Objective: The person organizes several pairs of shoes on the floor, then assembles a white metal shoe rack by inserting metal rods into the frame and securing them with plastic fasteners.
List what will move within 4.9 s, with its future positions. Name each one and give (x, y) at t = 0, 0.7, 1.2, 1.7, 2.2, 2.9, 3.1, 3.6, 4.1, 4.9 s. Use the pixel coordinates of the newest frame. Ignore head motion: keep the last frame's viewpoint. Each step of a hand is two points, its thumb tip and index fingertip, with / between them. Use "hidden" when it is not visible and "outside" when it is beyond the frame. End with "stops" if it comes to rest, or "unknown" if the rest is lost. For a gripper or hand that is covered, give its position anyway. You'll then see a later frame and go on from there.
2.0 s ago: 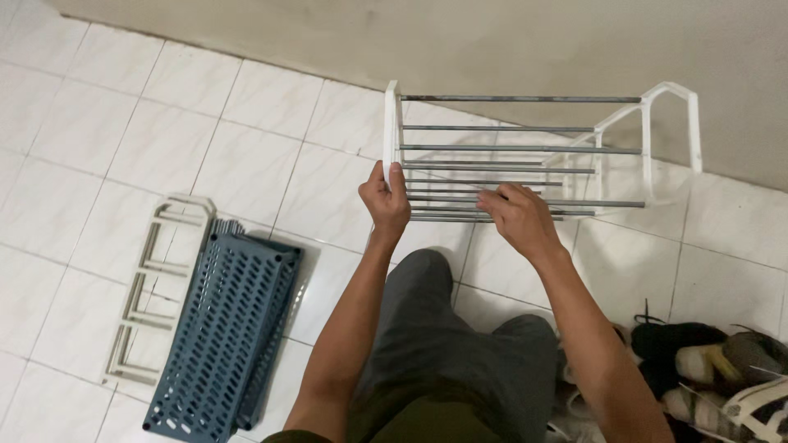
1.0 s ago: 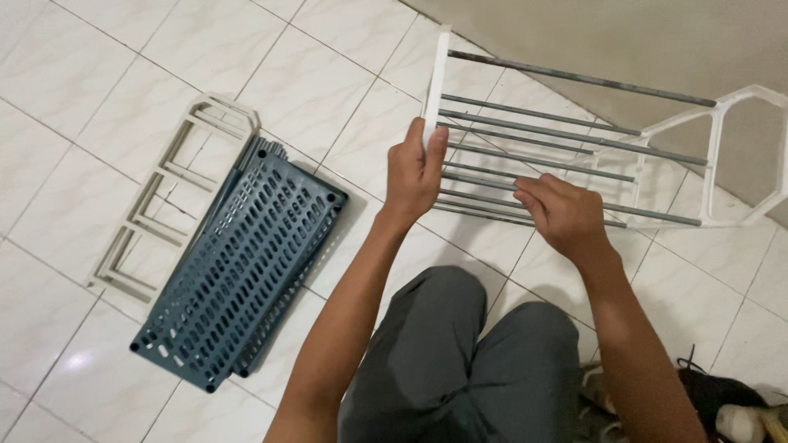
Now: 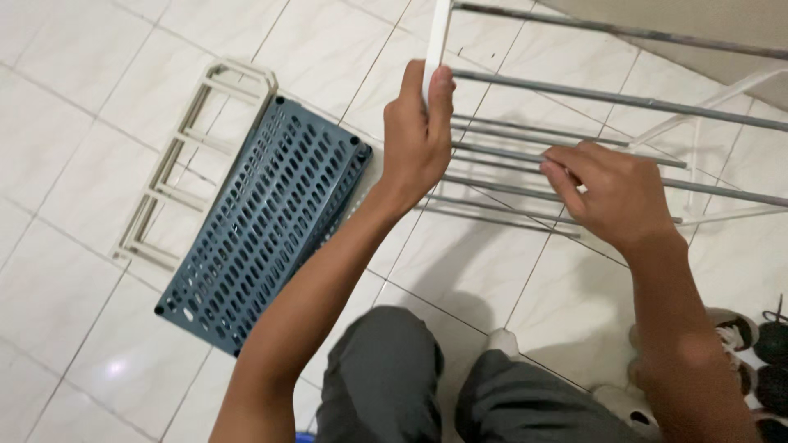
white shoe rack with metal rods: (603, 129) (597, 157) (590, 181) (621, 257) (637, 307) (639, 315) (642, 319) (648, 327) (653, 338) (639, 332)
gray metal rod: (628, 176) (609, 185) (609, 197) (630, 280) (640, 334) (645, 353) (644, 364) (652, 363) (664, 388) (652, 382)
left hand: (446, 70)/(449, 87) (440, 70)/(455, 106) (447, 85)/(449, 112) (455, 183)/(458, 196) (479, 261)/(475, 239) (458, 266)/(467, 253) (457, 268)/(466, 257) (464, 271)/(469, 257) (460, 276)/(477, 261) (445, 280)/(463, 270)
right hand: (542, 164)/(549, 157) (473, 169)/(473, 153) (464, 175)/(467, 169) (460, 241)/(464, 234) (474, 271)/(474, 259) (470, 277)/(480, 283) (470, 281)/(477, 277) (472, 278)/(476, 281) (469, 293)/(479, 290) (464, 293)/(469, 299)

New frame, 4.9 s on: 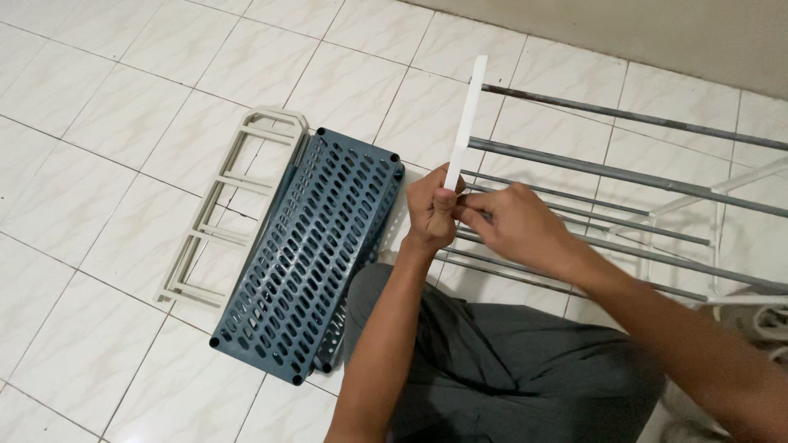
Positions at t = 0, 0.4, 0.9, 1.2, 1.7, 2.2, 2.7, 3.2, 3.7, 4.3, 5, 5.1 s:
white shoe rack with metal rods: (609, 203) (599, 198) (598, 194) (618, 192) (634, 180) (561, 166) (546, 158) (522, 159) (508, 157) (510, 159) (518, 194) (524, 195)
gray metal rod: (628, 251) (618, 248) (623, 242) (635, 243) (633, 228) (544, 215) (552, 207) (538, 207) (528, 203) (531, 227) (502, 273) (473, 279)
left hand: (443, 188)/(457, 193) (416, 178)/(443, 183) (437, 188)/(458, 188) (458, 176)/(464, 184) (617, 249)/(653, 229) (738, 244)/(731, 235) (693, 256)/(708, 241) (691, 267)/(677, 251) (683, 266)/(674, 255) (689, 279)/(681, 258) (649, 307)/(635, 289) (617, 321)/(611, 300)
right hand: (460, 213)/(466, 222) (451, 226)/(464, 203) (456, 230)/(470, 219) (462, 221)/(471, 210) (637, 239)/(645, 223) outside (767, 246)/(768, 240) (737, 252)/(726, 251) (742, 255)/(726, 248) (731, 262)/(719, 258) (764, 271)/(744, 270) (751, 281)/(774, 277)

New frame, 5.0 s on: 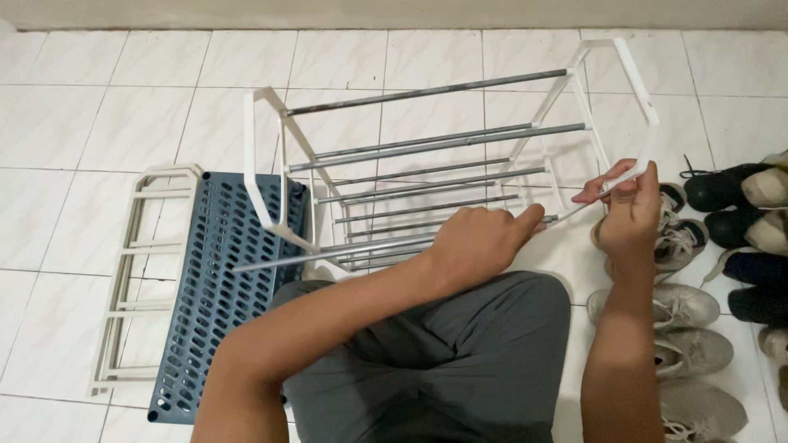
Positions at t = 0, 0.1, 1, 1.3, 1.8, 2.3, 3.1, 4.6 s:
white shoe rack with metal rods: (437, 166) (444, 166) (375, 194) (375, 194) (375, 194) (375, 194) (375, 194) (441, 150)
gray metal rod: (394, 244) (365, 258) outside outside outside outside outside outside
left hand: (538, 234)/(525, 222) (511, 256)/(504, 238) outside outside outside (159, 438)/(158, 433) outside (187, 202)/(155, 174)
right hand: (626, 171)/(616, 175) (620, 183)/(637, 174) (134, 366)/(135, 365) (76, 416)/(53, 420) (140, 430)/(127, 436) (173, 406)/(166, 411) outside (203, 187)/(198, 170)

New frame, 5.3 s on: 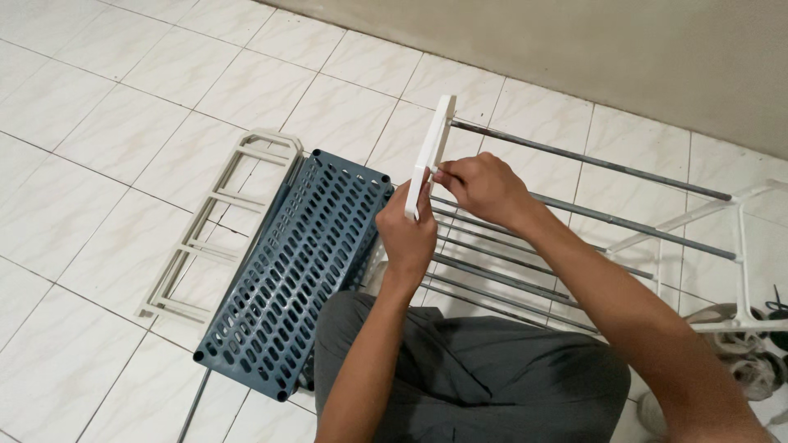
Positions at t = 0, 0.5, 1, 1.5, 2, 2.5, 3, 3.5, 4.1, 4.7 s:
white shoe rack with metal rods: (573, 234) (571, 236) (565, 236) (581, 244) (588, 249) (591, 250) (583, 250) (577, 221) (547, 264) (520, 245)
gray metal rod with rust spots: (591, 160) (591, 160) (591, 160) (591, 160) (591, 160) (591, 160) (591, 160) (591, 160) (591, 160) (547, 324)
left hand: (425, 182)/(427, 174) (424, 183)/(423, 174) (426, 187)/(425, 173) (419, 152)/(438, 161) (465, 146)/(459, 173) (482, 160)/(481, 122) (454, 170)/(475, 127) (472, 161)/(445, 136) (442, 255)/(450, 258) (426, 274)/(432, 258)
right hand: (438, 177)/(441, 176) (442, 185)/(444, 169) (440, 186)/(447, 172) (462, 178)/(460, 179) (462, 179)/(471, 173) (465, 198)/(477, 195) (461, 184)/(465, 178) (458, 201)/(461, 193) (462, 316)/(468, 310) (428, 309)/(430, 298)

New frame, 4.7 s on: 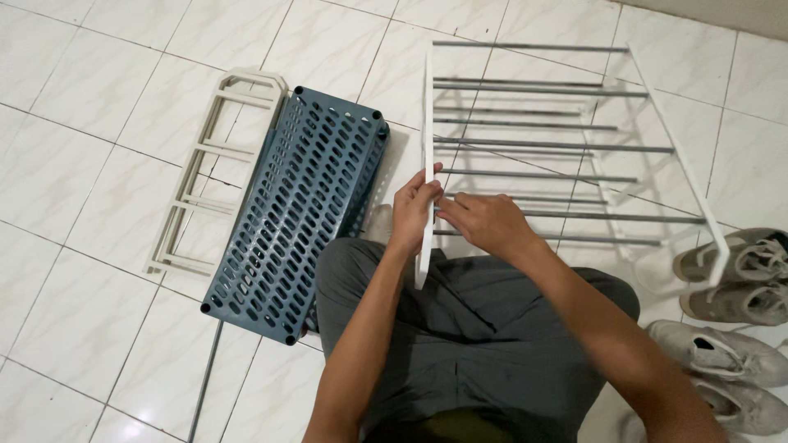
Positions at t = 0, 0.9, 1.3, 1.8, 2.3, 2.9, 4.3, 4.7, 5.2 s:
white shoe rack with metal rods: (548, 148) (549, 131) (546, 136) (545, 131) (509, 130) (485, 124) (522, 143) (526, 149) (526, 149)
gray metal rod with rust spots: (570, 215) (539, 216) (534, 217) (530, 207) (508, 193) (475, 204) (433, 219) (375, 250) (255, 370)
left hand: (436, 183)/(443, 166) (427, 173)/(428, 153) (428, 176)/(427, 159) (424, 173)/(424, 159) (439, 152)/(437, 131) (576, 224)/(576, 223) (560, 238)/(544, 235) (473, 231)/(477, 204) (285, 337)/(280, 326)
right hand: (440, 218)/(441, 207) (429, 206)/(430, 210) (428, 204)/(434, 209) (424, 201)/(432, 201) (606, 216)/(639, 199) (606, 205)/(584, 207) (632, 219)/(654, 211) (501, 199)/(491, 198) (334, 263)/(323, 253)

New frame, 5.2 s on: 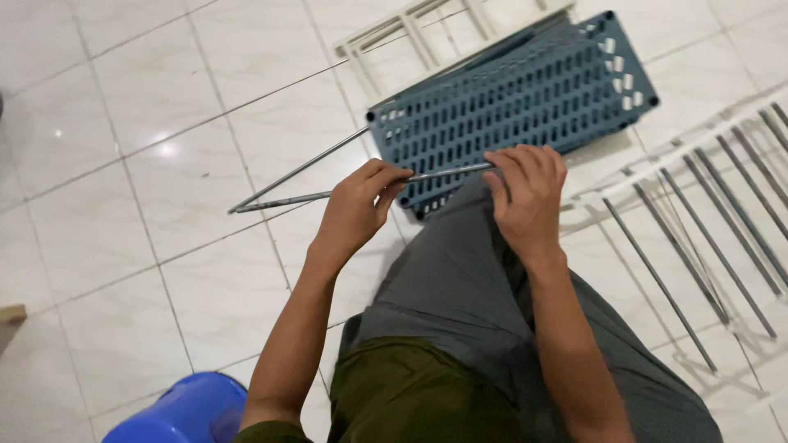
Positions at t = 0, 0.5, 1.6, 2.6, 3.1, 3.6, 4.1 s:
white shoe rack with metal rods: (702, 234) (702, 234) (702, 234) (702, 234) (702, 234) (678, 257) (682, 247)
gray metal rod: (299, 170) (299, 170) (309, 157) (273, 198) stops
gray metal rod with rust spots: (369, 187) (298, 184) (305, 170) (273, 203) stops
left hand: (402, 186)/(408, 174) (314, 185)/(313, 177) (316, 170)/(312, 162) (527, 183)/(539, 168) (559, 209)/(577, 182) (551, 211)/(545, 206) (556, 208)/(548, 202)
right hand: (490, 170)/(493, 154) (353, 169)/(341, 162) (362, 157)/(352, 143) (548, 191)/(556, 173) (560, 237)/(572, 222) (534, 227)/(536, 220) (543, 222)/(540, 217)

